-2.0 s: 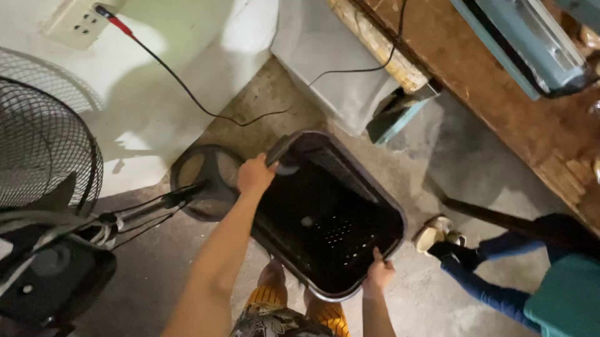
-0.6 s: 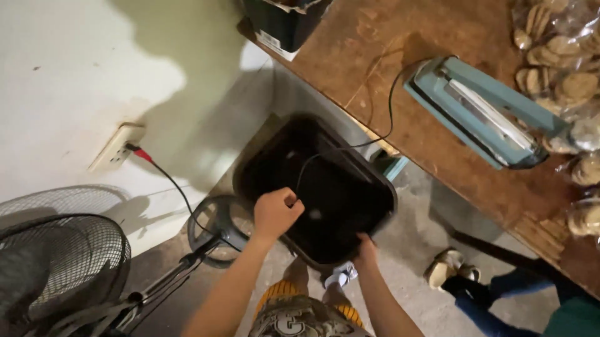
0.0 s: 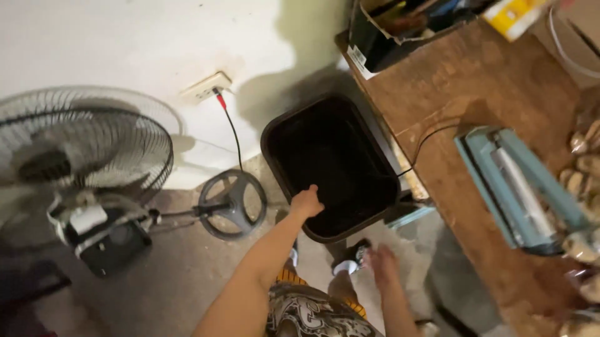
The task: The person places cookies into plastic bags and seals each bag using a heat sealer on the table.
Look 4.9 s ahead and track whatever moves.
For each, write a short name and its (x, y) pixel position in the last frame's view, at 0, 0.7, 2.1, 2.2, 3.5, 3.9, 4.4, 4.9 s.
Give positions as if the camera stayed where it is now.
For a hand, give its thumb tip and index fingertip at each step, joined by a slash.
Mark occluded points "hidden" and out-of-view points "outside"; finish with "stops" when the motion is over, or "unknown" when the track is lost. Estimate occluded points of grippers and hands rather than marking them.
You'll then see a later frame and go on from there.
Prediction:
black power cord: (405, 172) hidden (414, 156) stops
teal heat sealer: (520, 192) (520, 192) (446, 206) (447, 206) (449, 195) (444, 192) stops
clear bag of cookies: hidden hidden (542, 241) (542, 241) (542, 241) (547, 262) (470, 268) (449, 259)
left hand: (320, 206)/(314, 189) (308, 145)/(301, 140) (453, 147)/(466, 152) (454, 147)/(466, 153) (446, 163)/(465, 158) (466, 231)/(475, 217) (474, 267)/(477, 256) (457, 260)/(455, 245)
right hand: (381, 246)/(378, 244) (409, 292)/(403, 285) (502, 268)/(530, 266) (501, 268)/(529, 266) (521, 234)/(539, 222) (558, 273)/(563, 277) (507, 287)/(506, 277) (494, 267)/(497, 260)

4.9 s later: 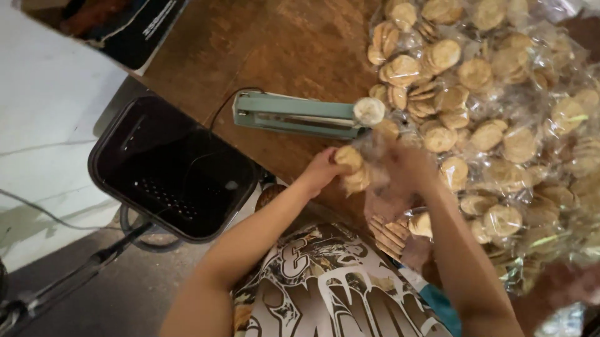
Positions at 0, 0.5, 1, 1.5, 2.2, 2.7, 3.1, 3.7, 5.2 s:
teal heat sealer: (302, 114) (302, 114) (312, 113) (313, 110) stops
clear bag of cookies: (354, 168) (320, 133) (316, 136) (317, 137) (314, 136) (340, 161) (313, 176) (238, 172) hidden
clear bag of cookies: (386, 130) (386, 130) (386, 130) (386, 130) (386, 130) (386, 130) (386, 130) (386, 130) (370, 179)
left hand: (353, 170)/(351, 154) (319, 135)/(307, 134) (315, 135)/(305, 134) (316, 135)/(304, 134) (317, 133)/(300, 131) (340, 162)/(323, 153) (312, 192)/(295, 169) (238, 179)/(234, 179) (373, 181)/(376, 160)
right hand: (383, 157)/(385, 147) (384, 89)/(376, 74) (353, 85)/(353, 69) (357, 85)/(357, 77) (356, 83)/(360, 77) (380, 172)/(364, 171) (352, 146)/(339, 146) (366, 172)/(365, 159) (401, 179)/(397, 157)

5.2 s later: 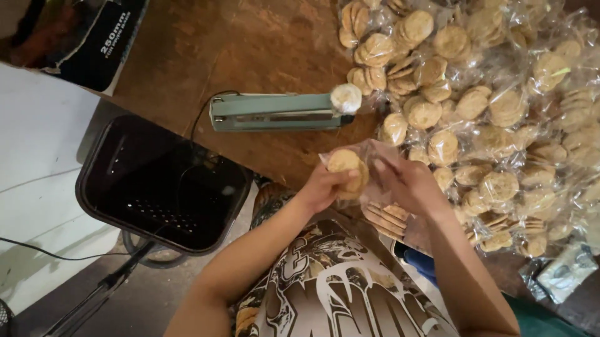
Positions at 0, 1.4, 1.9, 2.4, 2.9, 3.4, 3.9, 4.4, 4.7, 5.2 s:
clear bag of cookies: (349, 172) (290, 136) (289, 137) (293, 131) (325, 163) (307, 177) (213, 178) hidden hidden hidden
clear bag of cookies: (424, 113) (424, 113) (424, 113) (424, 113) (424, 113) (424, 113) (424, 113) (397, 130) (352, 167) (361, 176)
left hand: (353, 173)/(354, 151) (290, 132)/(276, 131) (290, 131)/(277, 132) (293, 127)/(276, 128) (328, 167)/(311, 155) (285, 174)/(283, 174) (213, 186)/(211, 189) (266, 176)/(264, 175) (332, 151)/(354, 149) (346, 178)/(358, 175)
right hand: (379, 167)/(372, 146) (322, 81)/(318, 62) (324, 79)/(321, 68) (324, 78)/(323, 68) (359, 162)/(346, 154) (342, 163)/(335, 153) (430, 121)/(438, 126) (419, 129)/(423, 138) (374, 180)/(375, 175) (368, 184)/(374, 164)

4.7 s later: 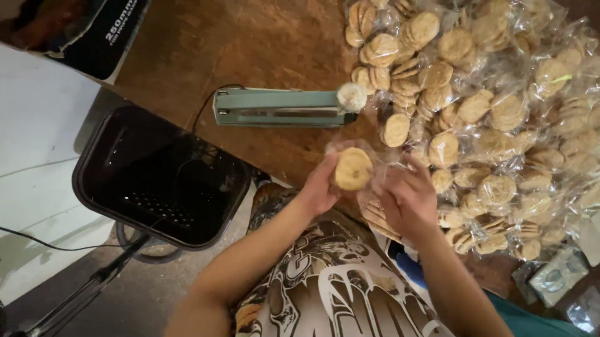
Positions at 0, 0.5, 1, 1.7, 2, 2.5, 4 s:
clear bag of cookies: (354, 168) (366, 178) (365, 166) (350, 174) (326, 150) (284, 133) (306, 131)
left hand: (333, 152)/(356, 150) (347, 179)/(359, 176) (340, 160)/(361, 161) (346, 178)/(360, 165) (327, 146)/(327, 137) (282, 131)/(279, 126) (312, 131)/(304, 124)
right hand: (376, 182)/(377, 177) (369, 185)/(375, 166) (380, 180)/(381, 163) (372, 175)/(363, 153) (406, 97)/(407, 76) (318, 84)/(314, 60) (405, 90)/(426, 59)

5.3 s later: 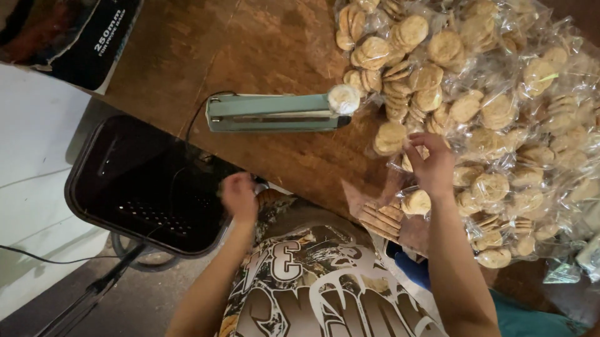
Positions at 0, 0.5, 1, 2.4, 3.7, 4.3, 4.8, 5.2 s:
clear bag of cookies: (390, 138) (350, 169) (332, 172) (280, 134) (302, 154) (252, 172) (222, 184) hidden
clear bag of cookies: (372, 52) (372, 52) (372, 52) (372, 52) (372, 52) (372, 52) (373, 68) (384, 170)
left hand: (245, 176)/(245, 176) (346, 173)/(351, 152) (341, 174)/(343, 157) (278, 133)/(274, 131) (306, 156)/(289, 148) (255, 186)/(233, 170) (229, 183)/(221, 183) (336, 164)/(355, 168)
right hand: (407, 145)/(412, 142) (380, 188)/(376, 183) (358, 188)/(354, 164) (318, 81)/(318, 57) (364, 38)/outside (373, 28)/outside (410, 68)/(416, 67) (400, 158)/(407, 156)

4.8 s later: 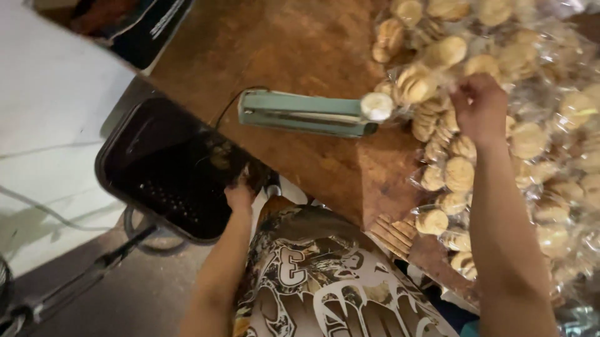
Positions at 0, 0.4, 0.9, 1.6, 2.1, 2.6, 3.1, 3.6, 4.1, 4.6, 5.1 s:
clear bag of cookies: (415, 84) (424, 190) (377, 179) (362, 174) (363, 175) (315, 139) (310, 136) (310, 134) (309, 132) (331, 160) (343, 177)
left hand: (250, 176)/(242, 174) (363, 174)/(380, 180) (361, 168)/(374, 160) (355, 169)/(361, 157) (365, 174)/(369, 162) (313, 138)/(301, 133) (309, 136)/(300, 132) (309, 134)/(303, 133) (311, 134)/(306, 132) (334, 164)/(328, 157) (344, 186)/(340, 167)
right hand: (453, 90)/(459, 90) (434, 178)/(442, 176) (398, 206)/(412, 196) (381, 205)/(383, 177) (384, 171)/(384, 146) (433, 94)/(434, 73) (350, 82)/(355, 63) (352, 82)/(357, 58) (350, 84)/(354, 65) (399, 151)/(392, 139) (381, 155)/(376, 161)

